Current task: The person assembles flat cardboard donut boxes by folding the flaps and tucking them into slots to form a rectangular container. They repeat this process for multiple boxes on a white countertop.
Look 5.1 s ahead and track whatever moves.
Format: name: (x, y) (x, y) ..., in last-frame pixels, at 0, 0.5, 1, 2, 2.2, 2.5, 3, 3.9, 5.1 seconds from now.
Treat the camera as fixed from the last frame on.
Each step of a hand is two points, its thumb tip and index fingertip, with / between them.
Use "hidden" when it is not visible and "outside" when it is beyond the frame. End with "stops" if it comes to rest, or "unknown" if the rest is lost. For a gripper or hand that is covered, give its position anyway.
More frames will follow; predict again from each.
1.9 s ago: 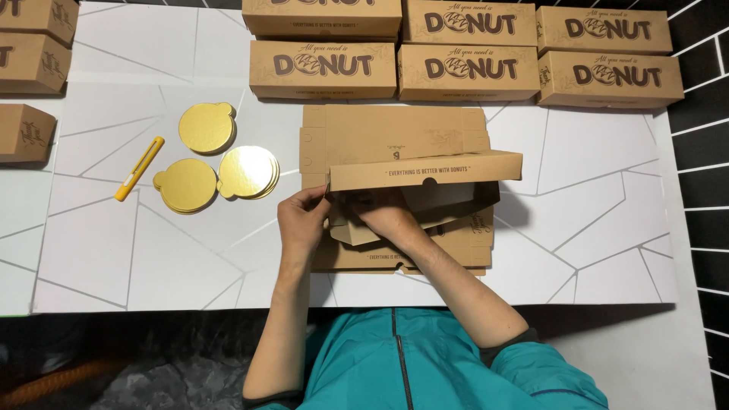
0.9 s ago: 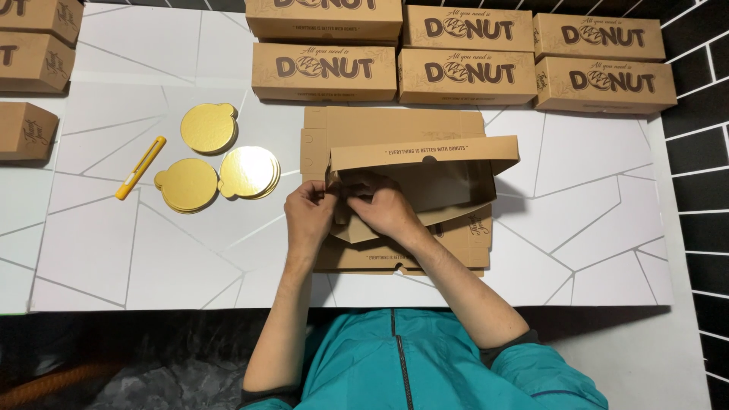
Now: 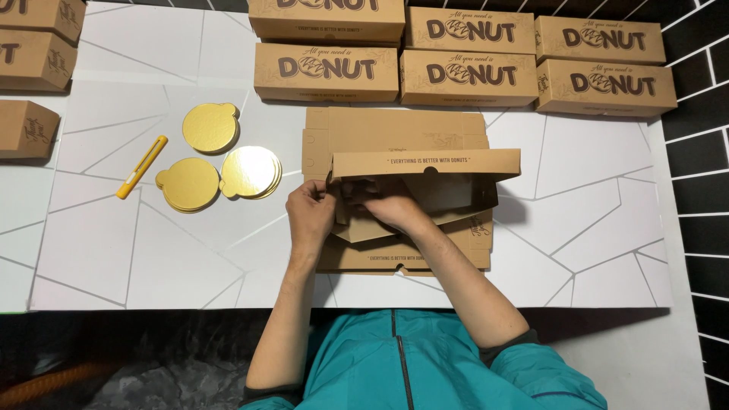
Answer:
left hand: (337, 182)/(336, 190) (336, 182)/(335, 188) (344, 195)/(344, 191) (327, 197)/(332, 197) (327, 199)/(333, 196) (336, 204)/(336, 199) (335, 192)/(334, 193) (339, 207)/(342, 213) (339, 206)/(342, 210)
right hand: (337, 195)/(345, 178) (343, 197)/(349, 177) (338, 199)/(340, 178) (343, 219)/(370, 221) (335, 242)/(353, 222) (344, 233)/(350, 230) (345, 246)/(351, 243) (347, 219)/(375, 233) (335, 222)/(363, 222)

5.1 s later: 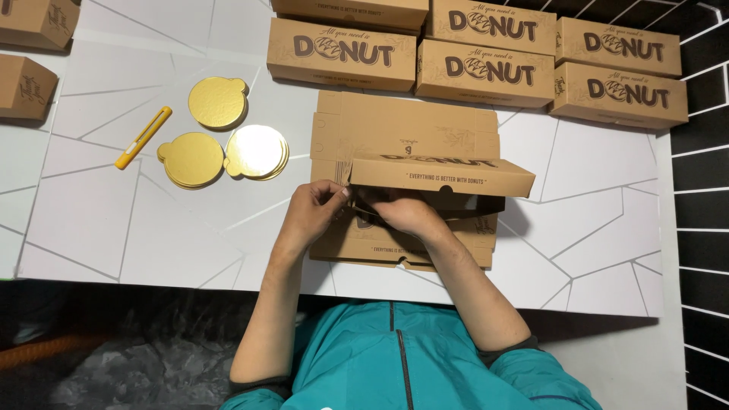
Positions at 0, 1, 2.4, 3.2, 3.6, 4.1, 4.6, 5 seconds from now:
brown cardboard donut box: (433, 189) (438, 187) (437, 171) (437, 178) (429, 181) stops
left hand: (346, 193)/(349, 198) (351, 191)/(335, 148) (345, 173)/(345, 136) (344, 187)/(346, 144) (354, 208)/(356, 161) (341, 207)/(353, 165) (361, 203)/(356, 167) (371, 193)/(377, 163)
right hand: (344, 208)/(370, 211) (425, 228)/(420, 221) (518, 170)/(518, 145) (509, 210)/(511, 162) (491, 219)/(499, 172) (484, 214)/(494, 179) (477, 218)/(492, 181) (464, 206)/(463, 171)

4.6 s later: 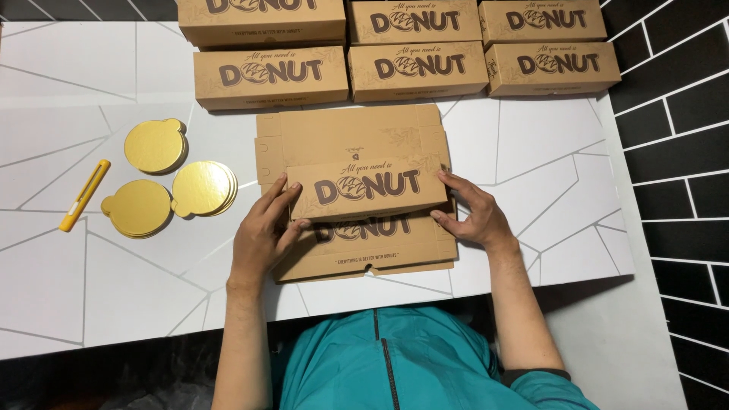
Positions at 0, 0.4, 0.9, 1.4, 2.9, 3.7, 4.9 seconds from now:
brown cardboard donut box: (367, 190) (367, 188) (366, 190) (365, 189) (269, 54) (262, 56) (262, 56)
flat cardboard donut box blank: (355, 190) (355, 190) (355, 190) (355, 190) (355, 190) (355, 190) (362, 209)
left hand: (312, 221)/(301, 187) (320, 209)/(321, 178) (364, 219)/(363, 180) (315, 224)/(308, 181) (208, 89)/(182, 68) (288, 180)/(267, 138) (276, 279)/(289, 272)
right hand: (433, 214)/(438, 175) (415, 205)/(408, 170) (377, 216)/(369, 176) (413, 213)/(418, 170) (343, 80)/(338, 56) (376, 167)/(378, 128) (489, 253)/(480, 240)

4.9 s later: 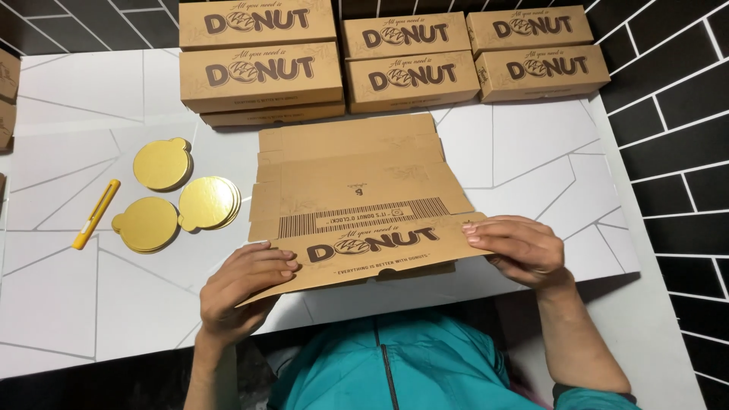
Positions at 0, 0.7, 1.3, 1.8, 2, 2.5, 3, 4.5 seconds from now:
flat cardboard donut box blank: (359, 214) (363, 191) (365, 201) (363, 202) (363, 201) (363, 209) (361, 208) (361, 200)
left hand: (276, 284)/(289, 276) (257, 133)/(245, 103) (285, 150)/(289, 123) (301, 156)/(308, 123) (298, 155)/(309, 121) (303, 150)/(311, 148) (346, 176)/(323, 142) (293, 176)/(256, 131)
right hand: (484, 252)/(475, 240) (447, 108)/(452, 84) (405, 133)/(404, 115) (399, 136)/(394, 118) (393, 134)/(392, 116) (398, 146)/(395, 137) (362, 175)/(367, 137) (416, 151)/(437, 113)

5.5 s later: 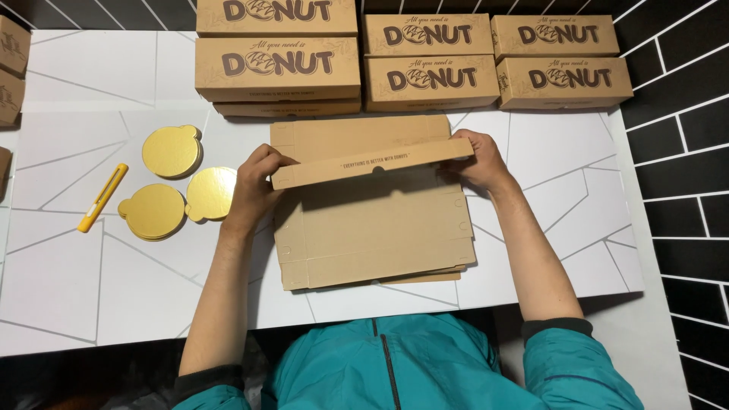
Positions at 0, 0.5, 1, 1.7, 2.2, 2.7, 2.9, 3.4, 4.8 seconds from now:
flat cardboard donut box blank: (374, 214) (373, 204) (371, 205) (370, 205) (368, 205) (368, 206) (367, 204) (371, 205) (370, 198)
left hand: (298, 181)/(299, 164) (295, 170)/(302, 162) (269, 212)/(309, 184) (340, 200)/(331, 166) (357, 199)/(356, 159) (311, 196)/(288, 161) (304, 200)/(267, 169) (312, 207)/(276, 150) (296, 188)/(302, 142)
right hand: (440, 171)/(446, 155) (435, 170)/(444, 155) (470, 188)/(434, 166) (407, 191)/(422, 161) (365, 209)/(360, 167) (419, 192)/(422, 156) (415, 196)/(435, 157) (431, 194)/(434, 149) (441, 171)/(439, 146)

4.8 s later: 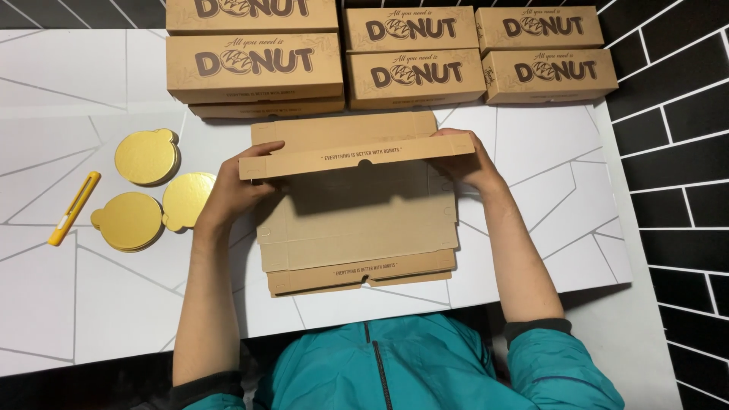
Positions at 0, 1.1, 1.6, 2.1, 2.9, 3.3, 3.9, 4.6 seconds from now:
flat cardboard donut box blank: (358, 200) (359, 217) (361, 224) (359, 224) (354, 224) (352, 225) (354, 226) (358, 225)
left hand: (280, 193)/(284, 146) (270, 204)/(284, 199) (256, 218)/(291, 206) (320, 223)/(302, 186) (349, 229)/(339, 186) (336, 220)/(332, 179) (298, 220)/(273, 182) (255, 243)/(283, 212)
right hand: (429, 170)/(426, 145) (429, 188)/(421, 173) (437, 197)/(417, 177) (474, 204)/(427, 184) (351, 222)/(343, 181) (357, 218)/(344, 181) (421, 211)/(416, 173) (462, 229)/(438, 192)

